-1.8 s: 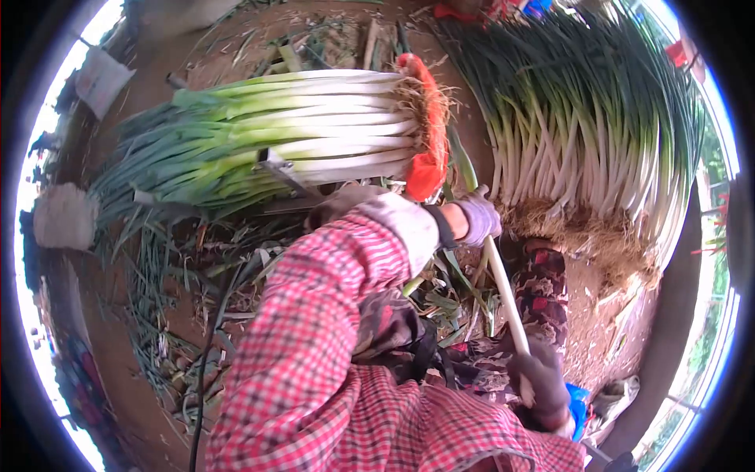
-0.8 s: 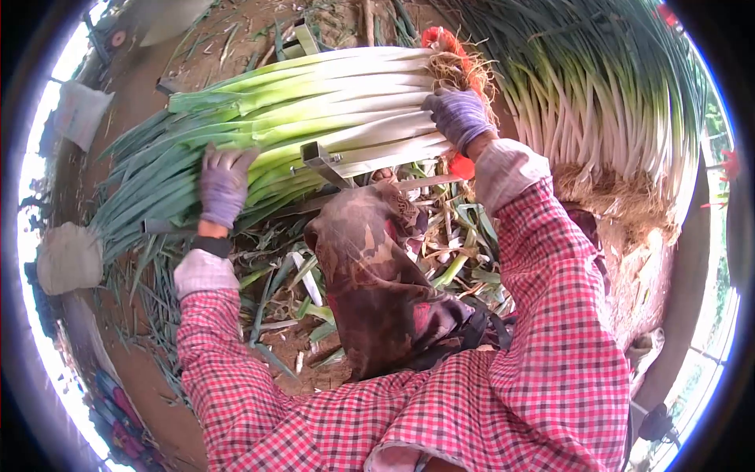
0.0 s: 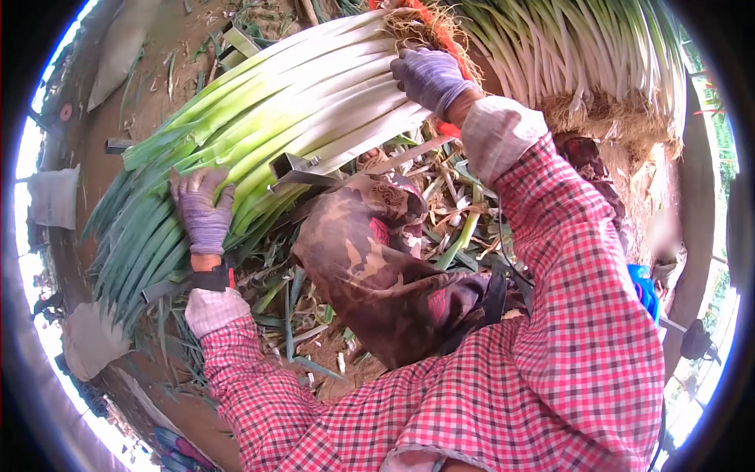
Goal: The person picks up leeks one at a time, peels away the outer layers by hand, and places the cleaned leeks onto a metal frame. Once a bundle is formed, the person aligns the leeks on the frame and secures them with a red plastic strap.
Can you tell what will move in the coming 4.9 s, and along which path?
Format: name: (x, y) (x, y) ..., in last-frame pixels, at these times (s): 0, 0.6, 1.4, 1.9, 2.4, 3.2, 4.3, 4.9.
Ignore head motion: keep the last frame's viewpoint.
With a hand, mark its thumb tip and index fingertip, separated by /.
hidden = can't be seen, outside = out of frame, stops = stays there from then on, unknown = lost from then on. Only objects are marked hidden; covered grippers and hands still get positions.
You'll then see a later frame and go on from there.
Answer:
leek with white stalk: hidden hidden (487, 46) (477, 69) (583, 189) (292, 139) (277, 145) (258, 167)
left hand: (230, 185)/(223, 170) (218, 184)/(219, 179) (532, 161)/(534, 150) (530, 164)/(532, 149) (554, 164)/(566, 158) (216, 208)/(195, 181) (255, 199)/(251, 183) (171, 301)/(171, 278)
right hand: (406, 80)/(405, 74) (399, 84)/(397, 85) (513, 81)/(521, 76) (499, 132)/(503, 129) (657, 339)/(640, 322) (418, 77)/(395, 62) (332, 105)/(318, 75) (332, 102)/(319, 74)

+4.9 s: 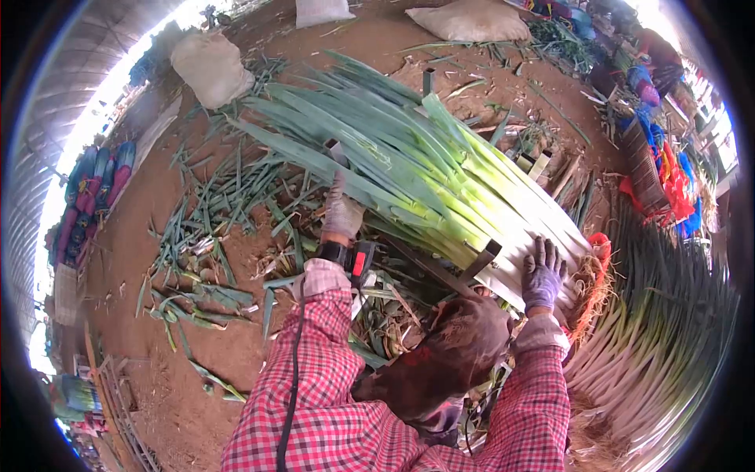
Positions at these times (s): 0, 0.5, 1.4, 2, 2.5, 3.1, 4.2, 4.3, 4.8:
pair of slender leeks: hidden hidden hidden hidden (598, 340) (598, 357) (624, 396) (587, 393) (587, 393)
thick leek with bushy roots: hidden hidden hidden hidden hidden hidden (593, 379) (600, 394) (598, 424)
left hand: (340, 173)/(350, 166) (381, 142)/(359, 145) (339, 151)/(341, 163) (438, 221)/(446, 208) (426, 211)/(436, 201) (606, 361)/(611, 354) (556, 394)/(555, 385) (571, 397)/(553, 399) (605, 391)/(600, 400)
right hand: (529, 255)/(541, 237) (529, 257)/(542, 238) (531, 257)/(542, 238) (530, 258)/(543, 240) (529, 259)/(544, 244) (547, 391)/(551, 386) (555, 417)/(551, 411) (562, 437)/(556, 429) outside

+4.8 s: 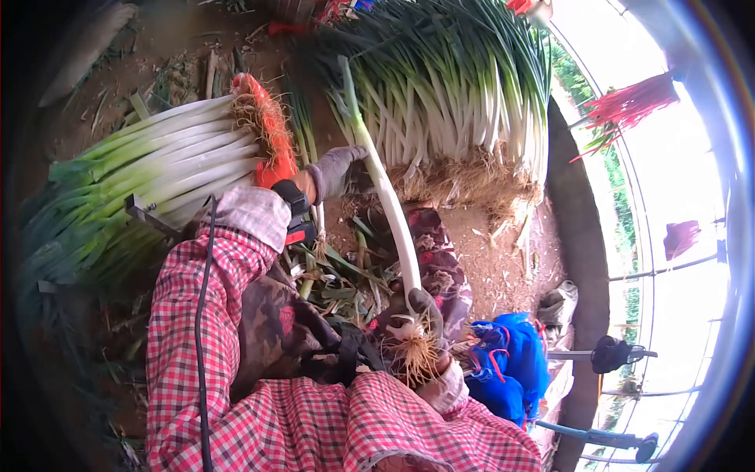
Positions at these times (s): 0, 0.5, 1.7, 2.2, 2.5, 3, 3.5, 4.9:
thick leek with bushy roots: (377, 175) (366, 116) (340, 128) (319, 119) (315, 122) (312, 120) (310, 114) (250, 122)
strip of white leek skin: hidden hidden hidden hidden hidden (337, 148) (343, 144) (337, 218)
left hand: (365, 150)/(374, 160) (357, 139)/(356, 141) (331, 94)/(343, 86) (325, 95)/(318, 78) (315, 94)/(313, 79) (316, 91)/(311, 77) (303, 85)/(301, 68) (203, 65)/(208, 49)
right hand: (414, 295)/(394, 289) (358, 251)/(356, 244) (374, 219)/(334, 231) (321, 196)/(317, 193) (338, 191)/(325, 204) (332, 175)/(327, 169) (336, 157)/(330, 160) (327, 187)/(327, 187)

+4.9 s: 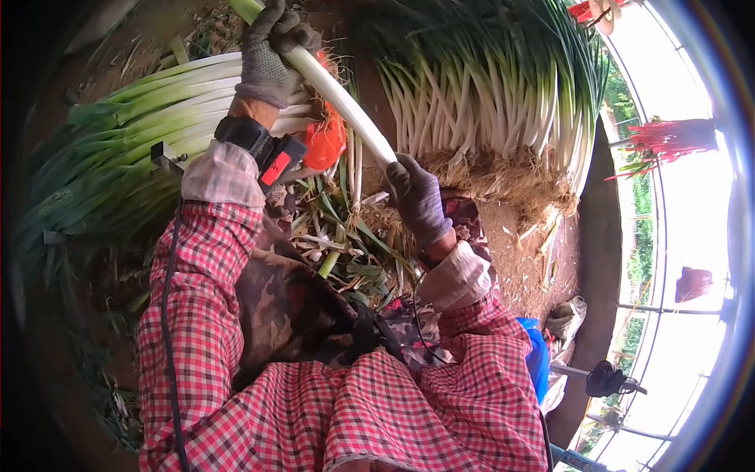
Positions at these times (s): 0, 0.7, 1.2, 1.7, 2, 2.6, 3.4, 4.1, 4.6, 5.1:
pair of slender leeks: (355, 159) (355, 159) (355, 159) (355, 159) (355, 159) (355, 159) (355, 159) (355, 159) (355, 159) (422, 81)
thick leek with bushy roots: (316, 77) (304, 88) (312, 85) (317, 80) (298, 80) (191, 29) (177, 73) (183, 77) (222, 51) (222, 51)
piece of white leek skin: hidden (373, 166) (441, 151) (494, 143) (478, 161) hidden hidden hidden hidden hidden
left hand: (269, 3)/outside outside (272, 16)/(271, 25) (248, 6)/outside (227, 14)/outside (118, 9)/(125, 5) (126, 94)/(135, 79) (127, 95)/(130, 86) (200, 53)/(204, 35) (367, 150)/(369, 143)
right hand: (389, 164)/(386, 163) (394, 177)/(361, 197) (411, 171)/(416, 159) (496, 148)/(474, 152) (495, 166)/(485, 166) (382, 126)/(393, 116) (275, 51)/(279, 45) (256, 64)/(257, 60) (374, 186)/(375, 182) (367, 174)/(370, 165)

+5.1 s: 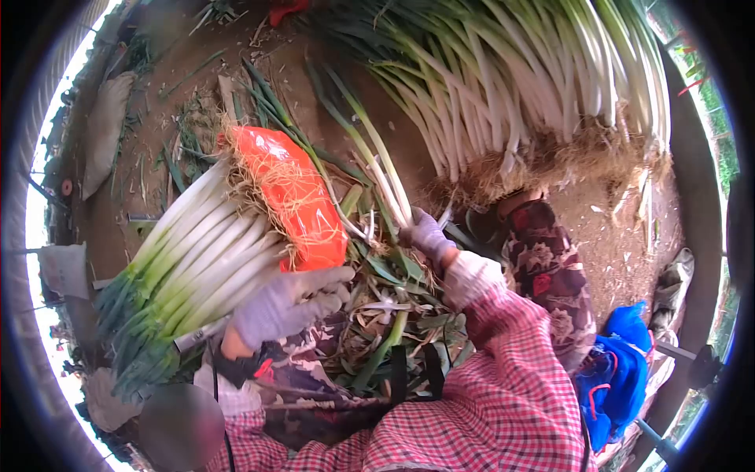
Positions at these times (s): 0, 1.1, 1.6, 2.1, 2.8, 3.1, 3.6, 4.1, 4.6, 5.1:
pair of slender leeks: (372, 147) (373, 176) (363, 220) (515, 434) outside (92, 354) (139, 261) stops
left hand: (336, 304)/(347, 273) (339, 301)/(343, 270) (349, 313)/(357, 273) (451, 361)/(498, 322) (61, 329)/(42, 335) (78, 362)/(67, 342) (137, 274)/(137, 261) (149, 287)/(142, 271) (144, 291)/(141, 276) (142, 272)/(143, 264)
right hand: (401, 234)/(403, 217) (390, 259)/(401, 254) (385, 289)/(378, 265) outside/(512, 424) outside (180, 263)/(137, 243) (201, 215)/(184, 184) (208, 208)/(196, 181) stops

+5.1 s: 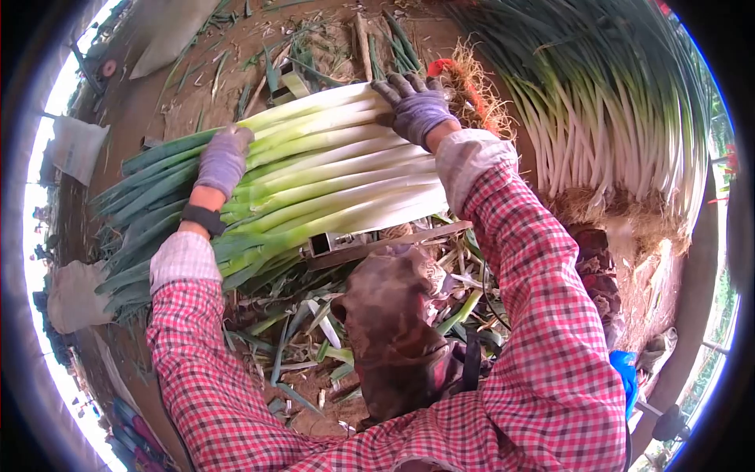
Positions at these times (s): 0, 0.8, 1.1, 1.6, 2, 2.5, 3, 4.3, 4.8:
pair of slender leeks: (295, 118) (338, 105) (434, 108) hidden hidden hidden hidden hidden hidden
handful of long leeks: hidden hidden hidden (710, 184) (710, 184) (710, 184) (708, 172) (715, 200) (706, 201)
left hand: (242, 146)/(248, 138) (236, 146)/(239, 143) (260, 126)/(263, 106) (594, 240)/(591, 221) (570, 232)/(565, 220) (558, 232)/(555, 217) (544, 240)/(544, 221) (577, 253)/(576, 234) (632, 236)/(614, 209)
right hand: (383, 116)/(380, 81) (410, 124)/(403, 91) (521, 145)/(520, 104) (687, 203)/(698, 203) (695, 221)/(701, 225) (697, 198)/(707, 206) (687, 196)/(687, 196) (688, 213)/(685, 213) (654, 208)/(650, 202)

